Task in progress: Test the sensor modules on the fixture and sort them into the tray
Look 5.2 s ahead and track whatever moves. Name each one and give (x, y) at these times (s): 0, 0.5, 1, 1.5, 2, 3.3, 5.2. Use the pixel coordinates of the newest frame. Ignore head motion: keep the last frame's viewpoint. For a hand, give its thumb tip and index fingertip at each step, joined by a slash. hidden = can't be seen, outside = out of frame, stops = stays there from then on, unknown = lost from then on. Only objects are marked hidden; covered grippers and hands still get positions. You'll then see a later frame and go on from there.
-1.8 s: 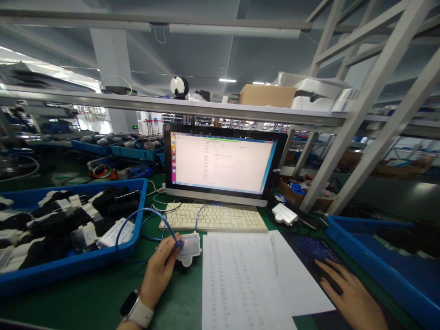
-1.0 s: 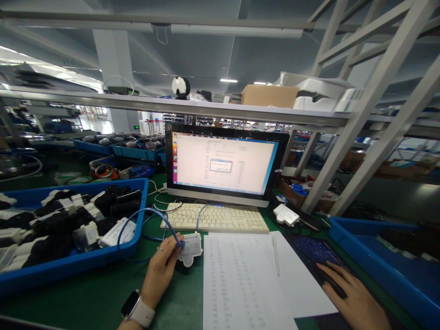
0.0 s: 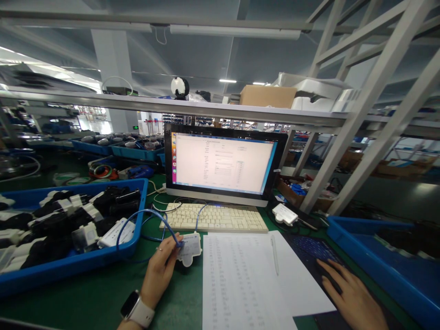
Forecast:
smartphone: (309, 221) (309, 221) (309, 221) (309, 221) (309, 221) (309, 221) (310, 207)
blue test cable: (145, 210) (145, 210) (145, 210) (145, 210) (145, 211) (150, 190) hidden
left hand: (177, 251)/(182, 238) (177, 251)/(183, 238) (177, 251)/(183, 238) (177, 251)/(182, 239) (177, 250)/(183, 239) (176, 240)/(173, 231) unknown
right hand: (324, 277)/(317, 261) (324, 277)/(317, 261) (324, 277)/(317, 261) (325, 277)/(317, 261) (325, 277)/(318, 261) (325, 277)/(320, 263) (330, 207)/(329, 209)

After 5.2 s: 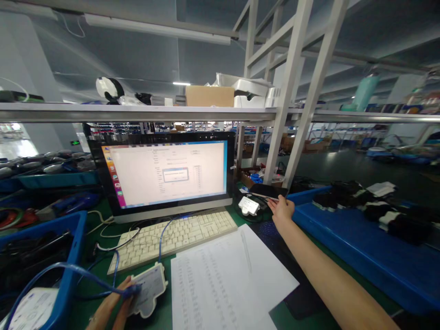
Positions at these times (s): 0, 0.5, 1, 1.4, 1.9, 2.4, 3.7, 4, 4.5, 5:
smartphone: (266, 196) (276, 255) (264, 238) (245, 232) (244, 240) (244, 241) (246, 247) (247, 250) stops
right hand: (280, 192)/(280, 194) (283, 242)/(283, 233) (265, 247)/(267, 234) (246, 246)/(247, 233) (245, 252)/(244, 237) (245, 255)/(245, 237) (257, 240)/(244, 235) (256, 239)/(244, 236) (256, 239)/(245, 237) (256, 241)/(248, 238)

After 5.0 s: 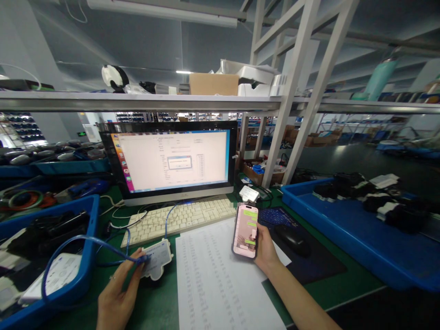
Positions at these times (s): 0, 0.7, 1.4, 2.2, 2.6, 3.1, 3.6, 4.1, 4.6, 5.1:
smartphone: (245, 231) (242, 224) (242, 224) (243, 225) (267, 213) (283, 208) (282, 215) stops
black computer mouse: (291, 239) (291, 239) (291, 239) (291, 239) (291, 239) (291, 239) (291, 239) (282, 239) stops
right hand: (253, 223)/(246, 221) (244, 233)/(243, 221) (241, 238)/(240, 222) (241, 238)/(240, 222) (278, 205)/(268, 208) (295, 197)/(287, 203) (290, 221)/(290, 216) (280, 238)/(275, 226) stops

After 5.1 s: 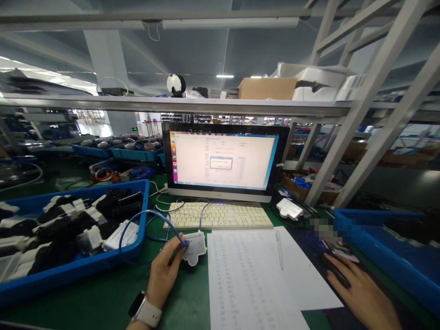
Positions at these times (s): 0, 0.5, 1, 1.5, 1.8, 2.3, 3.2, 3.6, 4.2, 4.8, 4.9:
right hand: (329, 271)/(324, 255) (329, 271)/(325, 255) (329, 269)/(324, 254) (328, 270)/(323, 254) (329, 269)/(323, 254) (329, 270)/(324, 254) (329, 270)/(323, 254) (329, 271)/(323, 255) (331, 268)/(326, 252) (352, 254)/(347, 252) (360, 255)/(355, 253)

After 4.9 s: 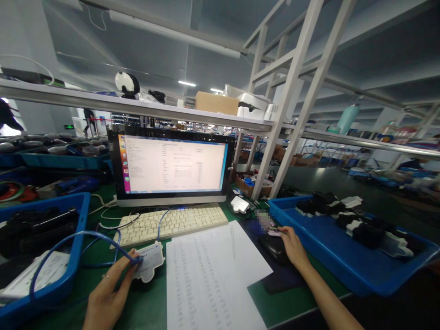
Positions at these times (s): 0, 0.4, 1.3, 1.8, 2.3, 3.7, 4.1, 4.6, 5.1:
white pen: (233, 243) (233, 243) (233, 243) (233, 243) (233, 243) (233, 242) (237, 230) (232, 229) (227, 228)
left hand: (136, 272)/(136, 254) (137, 273)/(136, 254) (135, 272)/(136, 256) (136, 271)/(137, 256) (134, 269)/(138, 255) (117, 266)/(111, 250) (180, 277)/(193, 265) (218, 282)/(215, 263) (219, 282)/(216, 264)
right hand: (282, 232)/(280, 231) (283, 231)/(281, 234) (271, 248)/(267, 235) (269, 250)/(266, 237) (270, 250)/(264, 238) (229, 242)/(237, 247) (224, 231)/(222, 233) (222, 229)/(218, 229) (215, 235)/(217, 236)

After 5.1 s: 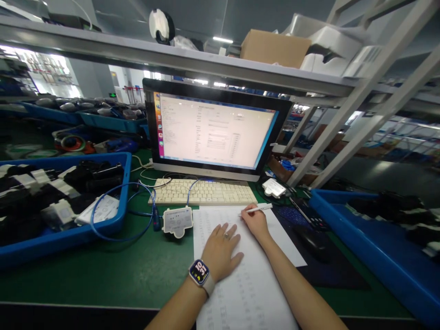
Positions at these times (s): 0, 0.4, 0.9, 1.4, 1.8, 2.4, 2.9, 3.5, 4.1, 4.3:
smartphone: (309, 214) (309, 214) (309, 214) (309, 214) (309, 214) (309, 214) (302, 204) stops
white pen: (258, 209) (257, 213) (257, 213) (257, 213) (257, 213) (265, 221) (258, 225) stops
right hand: (242, 212)/(245, 214) (244, 213)/(247, 219) (244, 213)/(248, 219) (244, 214)/(249, 219) (245, 213)/(250, 219) (265, 214)/(268, 213) (297, 208)/(313, 208) (292, 204)/(313, 208) stops

